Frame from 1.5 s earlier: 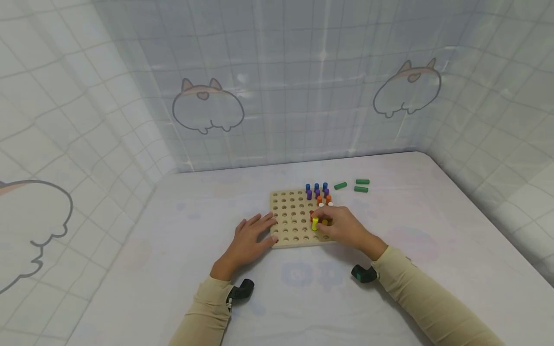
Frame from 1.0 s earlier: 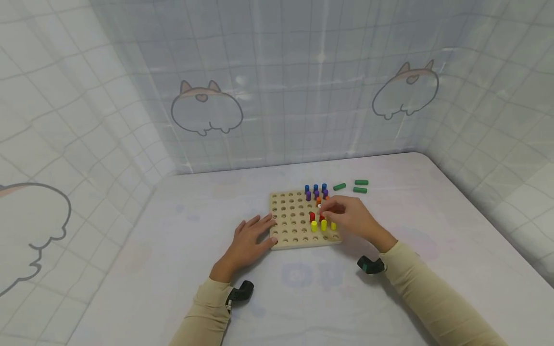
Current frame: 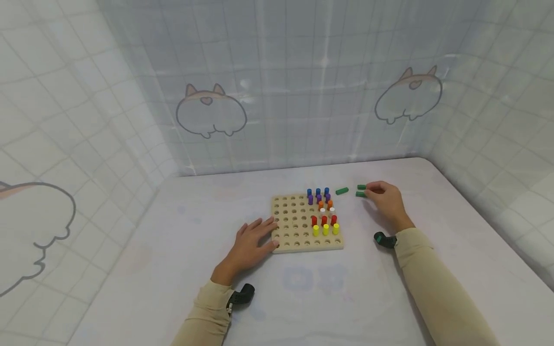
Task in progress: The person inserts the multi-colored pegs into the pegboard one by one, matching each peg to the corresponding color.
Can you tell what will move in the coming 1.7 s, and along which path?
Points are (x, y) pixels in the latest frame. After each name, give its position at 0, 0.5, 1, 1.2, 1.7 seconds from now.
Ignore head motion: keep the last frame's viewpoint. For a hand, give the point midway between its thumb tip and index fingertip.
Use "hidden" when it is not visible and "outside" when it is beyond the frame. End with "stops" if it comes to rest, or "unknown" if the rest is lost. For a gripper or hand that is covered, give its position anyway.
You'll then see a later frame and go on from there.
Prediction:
green peg: (361, 194) (364, 193) (357, 197) (357, 202) (351, 206)
right hand: (360, 190) (356, 195) (352, 196) (351, 199) (346, 202)

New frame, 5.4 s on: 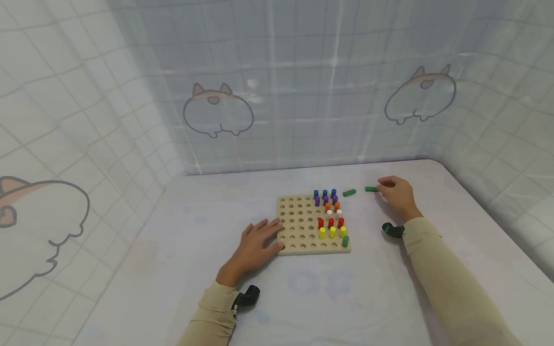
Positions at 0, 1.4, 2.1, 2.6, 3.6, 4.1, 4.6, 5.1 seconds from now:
green peg: (371, 189) (374, 188) (362, 206) (351, 217) (338, 232) (336, 239) stops
right hand: (374, 183) (370, 189) (354, 203) (343, 218) (329, 235) (327, 243) (327, 245) (339, 217)

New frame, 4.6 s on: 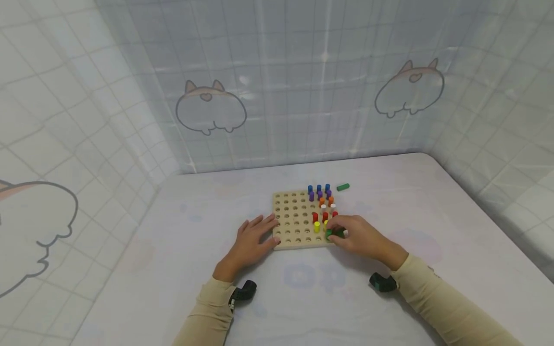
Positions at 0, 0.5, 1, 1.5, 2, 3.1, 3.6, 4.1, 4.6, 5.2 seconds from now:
green peg: (343, 186) (343, 186) (343, 186) (343, 186) (343, 186) (350, 193) (343, 198) (342, 206) (333, 216) (325, 229)
right hand: (320, 239) (332, 211) (345, 187) (342, 183) (337, 188) (344, 191) (335, 197) (334, 205) (323, 216) (316, 233)

